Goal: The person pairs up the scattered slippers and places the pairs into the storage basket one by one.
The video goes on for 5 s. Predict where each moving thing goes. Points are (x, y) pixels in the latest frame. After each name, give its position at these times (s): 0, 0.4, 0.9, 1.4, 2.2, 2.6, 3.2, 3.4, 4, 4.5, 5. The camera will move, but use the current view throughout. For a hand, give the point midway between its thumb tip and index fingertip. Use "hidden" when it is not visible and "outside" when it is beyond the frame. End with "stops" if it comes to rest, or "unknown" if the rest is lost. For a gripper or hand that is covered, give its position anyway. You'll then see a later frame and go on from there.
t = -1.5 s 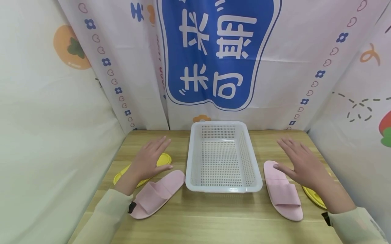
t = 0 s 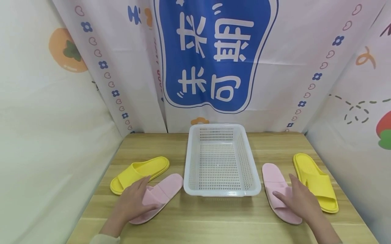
pink slipper: (156, 197) (156, 197) (156, 197) (156, 197) (157, 196) (157, 196) (156, 195) (155, 194) (151, 188) (149, 178) (152, 171)
pink slipper: (279, 191) (279, 191) (279, 191) (279, 191) (279, 191) (278, 190) (279, 189) (280, 189) (286, 180) (289, 172) (291, 164)
left hand: (150, 190) (150, 193) (148, 196) (151, 199) (150, 200) (150, 199) (148, 198) (147, 197) (140, 190) (139, 180) (143, 172)
right hand: (276, 183) (275, 186) (274, 188) (275, 191) (274, 196) (274, 196) (276, 195) (278, 193) (284, 184) (288, 175) (290, 169)

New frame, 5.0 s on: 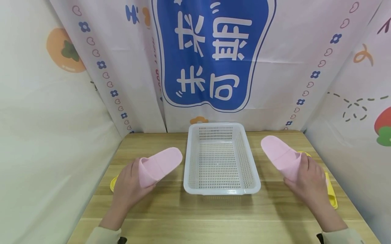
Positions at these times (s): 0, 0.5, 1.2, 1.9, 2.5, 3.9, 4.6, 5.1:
pink slipper: (152, 170) (160, 161) (172, 154) (181, 150) (187, 149) (201, 149) (202, 151) (205, 152)
pink slipper: (290, 162) (285, 155) (280, 150) (270, 149) (262, 149) (247, 154) (242, 156) (240, 157)
left hand: (142, 171) (151, 163) (163, 154) (172, 150) (178, 148) (195, 149) (197, 151) (199, 152)
right hand: (289, 166) (288, 159) (281, 154) (271, 154) (263, 153) (248, 158) (243, 160) (241, 161)

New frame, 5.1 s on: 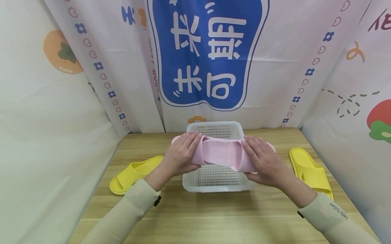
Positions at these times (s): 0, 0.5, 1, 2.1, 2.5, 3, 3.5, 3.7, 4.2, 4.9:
pink slipper: (202, 150) (205, 152) (207, 153) hidden hidden (213, 156) stops
pink slipper: (237, 155) (236, 155) (234, 156) (231, 158) (229, 158) (229, 158) stops
right hand: (238, 158) (236, 159) (233, 159) (229, 160) (227, 160) (226, 160) (224, 162) stops

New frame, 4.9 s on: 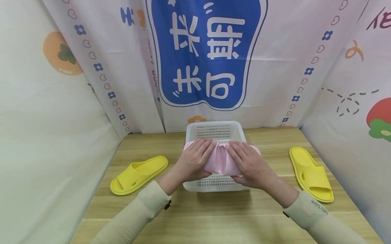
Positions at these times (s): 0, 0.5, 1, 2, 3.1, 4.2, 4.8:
pink slipper: (214, 157) (214, 157) (215, 155) (214, 156) hidden (214, 154) (218, 145)

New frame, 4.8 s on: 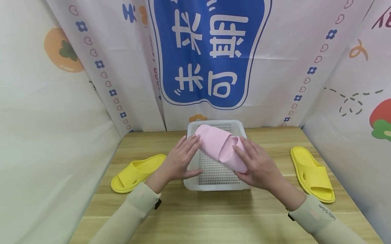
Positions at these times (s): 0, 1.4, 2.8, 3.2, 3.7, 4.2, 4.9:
pink slipper: (219, 144) (221, 137) (223, 134) (223, 134) (224, 135) (225, 136) (225, 138)
pink slipper: (230, 153) (230, 147) (227, 146) stops
left hand: (197, 157) (187, 164) unknown
right hand: (229, 160) (226, 152) (221, 146) stops

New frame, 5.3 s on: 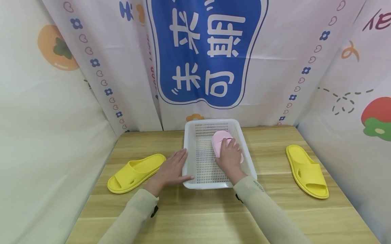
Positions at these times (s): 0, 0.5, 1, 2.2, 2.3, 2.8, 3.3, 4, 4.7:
pink slipper: (222, 148) (226, 149) (231, 157) (231, 158) (231, 158) (231, 158) (230, 158) (226, 159) (226, 159)

